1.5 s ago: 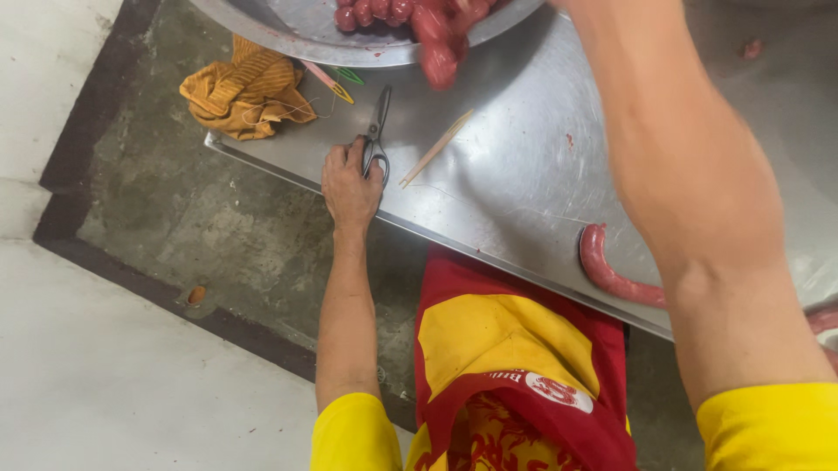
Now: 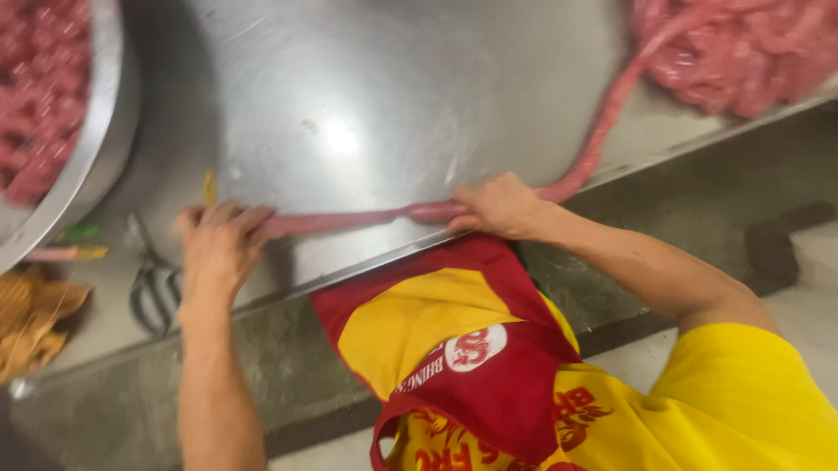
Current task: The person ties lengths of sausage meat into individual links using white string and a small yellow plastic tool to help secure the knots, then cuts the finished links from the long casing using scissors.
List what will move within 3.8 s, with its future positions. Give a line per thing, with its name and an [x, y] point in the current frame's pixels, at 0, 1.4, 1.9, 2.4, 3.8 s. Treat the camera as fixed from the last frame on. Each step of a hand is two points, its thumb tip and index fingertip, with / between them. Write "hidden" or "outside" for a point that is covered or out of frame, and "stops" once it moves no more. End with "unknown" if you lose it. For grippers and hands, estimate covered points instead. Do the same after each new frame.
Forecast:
yellow plastic netting needle with string: [209, 191] [271, 166] [270, 228] [284, 338] [437, 107]
long red sausage casing: [439, 212] [450, 202] [450, 202] [425, 204] [461, 189]
left hand: [272, 230]/[268, 211] [244, 235]/[243, 217] [238, 241]/[241, 226] [259, 341]/[266, 327] [391, 153]/[390, 135]
right hand: [450, 231]/[462, 202] [330, 158]/[310, 148] [246, 163]/[249, 143] [307, 223]/[304, 197] [362, 217]/[343, 199]

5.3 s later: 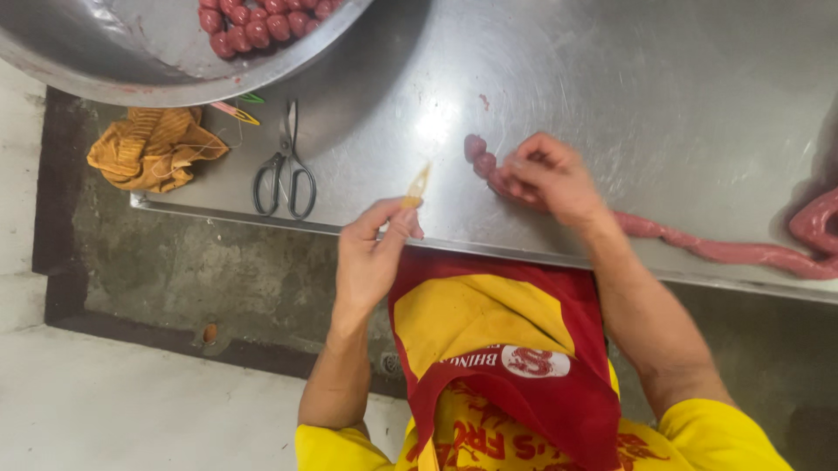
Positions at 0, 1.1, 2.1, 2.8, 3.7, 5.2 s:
yellow plastic netting needle with string: [415, 191] [485, 178] [360, 227] [577, 128] [313, 435] [526, 109]
long red sausage casing: [635, 226] [617, 227] [641, 229] [601, 231] [583, 221] [599, 218]
left hand: [417, 214]/[423, 206] [479, 195]/[480, 177] [371, 248]/[373, 244] [525, 161]/[538, 143] [364, 370]/[378, 363] [510, 131]/[505, 119]
right hand: [507, 167]/[511, 165] [485, 210]/[490, 191] [524, 204]/[528, 199] [464, 216]/[461, 195] [453, 208]/[470, 201] [471, 206]/[467, 185]

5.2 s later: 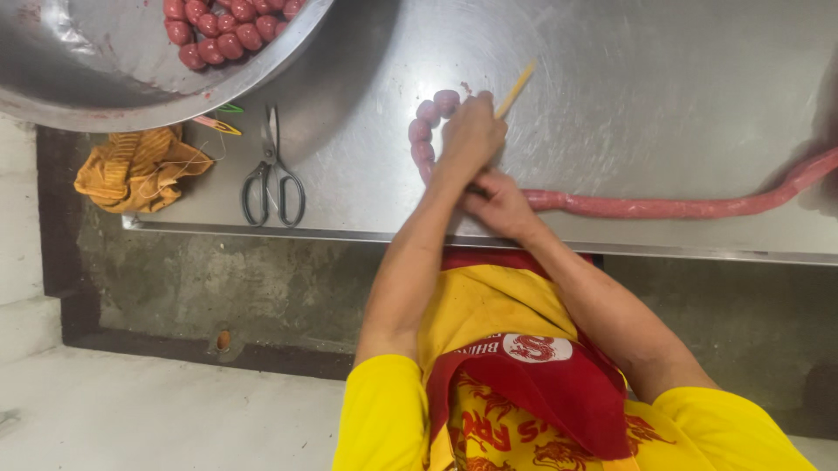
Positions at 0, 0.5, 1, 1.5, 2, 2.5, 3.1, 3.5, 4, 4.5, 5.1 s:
yellow plastic netting needle with string: [511, 96] [425, 191] [356, 186] [116, 422] [440, 213] [565, 131] [409, 190] [404, 213] [460, 285] [421, 288] [431, 274]
long red sausage casing: [589, 205] [589, 204] [578, 203] [584, 210] [593, 211] [597, 211] [591, 213] [593, 215] [595, 213] [595, 210] [621, 227]
left hand: [496, 119]/[490, 108] [402, 197]/[401, 182] [394, 208]/[400, 209] [219, 373]/[256, 334] [425, 227]/[423, 208] [536, 158]/[528, 151] [405, 205]/[404, 195] [415, 215]/[416, 206] [461, 276]/[467, 260] [415, 310]/[429, 297] [423, 286]/[429, 278]
right hand: [461, 200]/[455, 179] [476, 179]/[462, 165] [439, 200]/[457, 189] [435, 196]/[443, 191] [469, 199]/[472, 179] [474, 227]/[466, 194] [473, 217]/[466, 196] [476, 215]/[470, 197] [462, 215]/[471, 202] [471, 211]/[471, 207] [494, 189]/[495, 204]

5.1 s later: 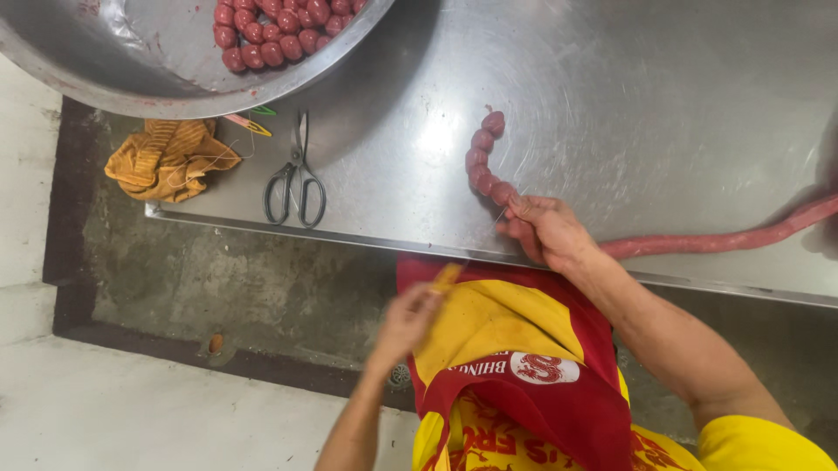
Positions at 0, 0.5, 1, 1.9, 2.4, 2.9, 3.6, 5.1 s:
yellow plastic netting needle with string: [443, 281] [516, 185] [488, 200] [481, 161] [304, 191] [317, 240] [511, 169] [518, 265]
left hand: [435, 292]/[440, 285] [500, 199]/[500, 181] [480, 207]/[478, 197] [484, 185]/[489, 176] [339, 206]/[353, 208] [328, 241]/[339, 237] [514, 194]/[515, 175] [513, 269]/[510, 261]
right hand: [508, 203]/[507, 218] [517, 196]/[519, 194] [512, 207]/[533, 158] [509, 214]/[532, 162] [496, 212]/[505, 231] [505, 198]/[509, 211] [519, 204]/[522, 216] [510, 216]/[498, 227]

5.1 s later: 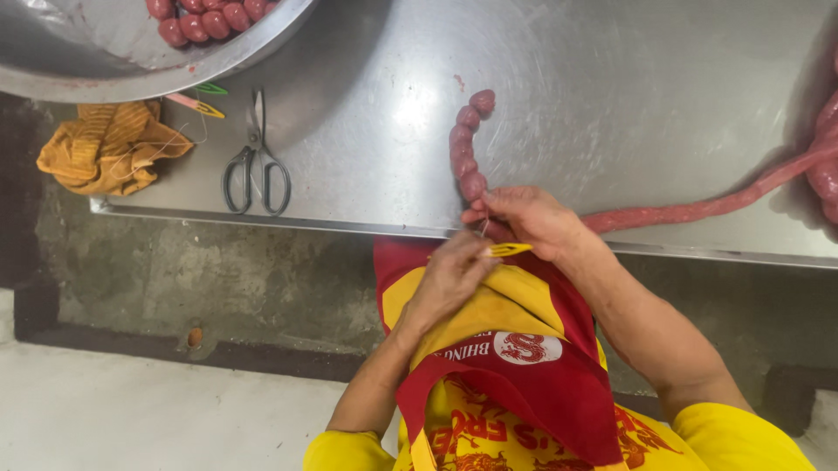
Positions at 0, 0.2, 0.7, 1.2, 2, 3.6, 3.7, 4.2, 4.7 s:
yellow plastic netting needle with string: [498, 250] [373, 213] [346, 186] [402, 162] [351, 98] [339, 92] stops
long red sausage casing: [615, 218] [611, 217] [600, 221] [579, 208] [517, 184] [487, 173] [495, 175] [528, 175] [569, 159]
left hand: [493, 253]/[490, 244] [393, 213]/[408, 219] [351, 191]/[374, 195] [448, 148]/[428, 122] [365, 91]/[345, 94] [364, 100]/[357, 85] [491, 158]/[494, 134] [616, 203]/[618, 200] [615, 207]/[616, 202]
right hand: [488, 196]/[476, 208] [484, 199]/[488, 198] [494, 221]/[498, 194] [598, 226]/[612, 215] [393, 115]/[398, 105] [748, 192]/[743, 208] [761, 193]/[752, 195] outside outside

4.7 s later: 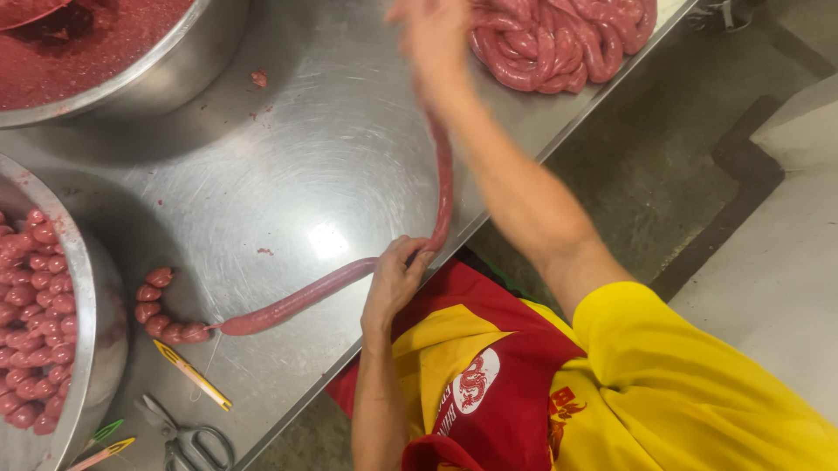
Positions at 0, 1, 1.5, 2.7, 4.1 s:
yellow plastic netting needle with string: [191, 374] [191, 374] [191, 374] [191, 374] [212, 314]
long red sausage casing: [360, 268] [348, 287] [351, 283] [341, 300] [370, 244]
left hand: [428, 253]/[429, 244] [390, 277]/[377, 259] [251, 343]/[226, 334] [255, 357]/[238, 349] [244, 358]/[231, 349]

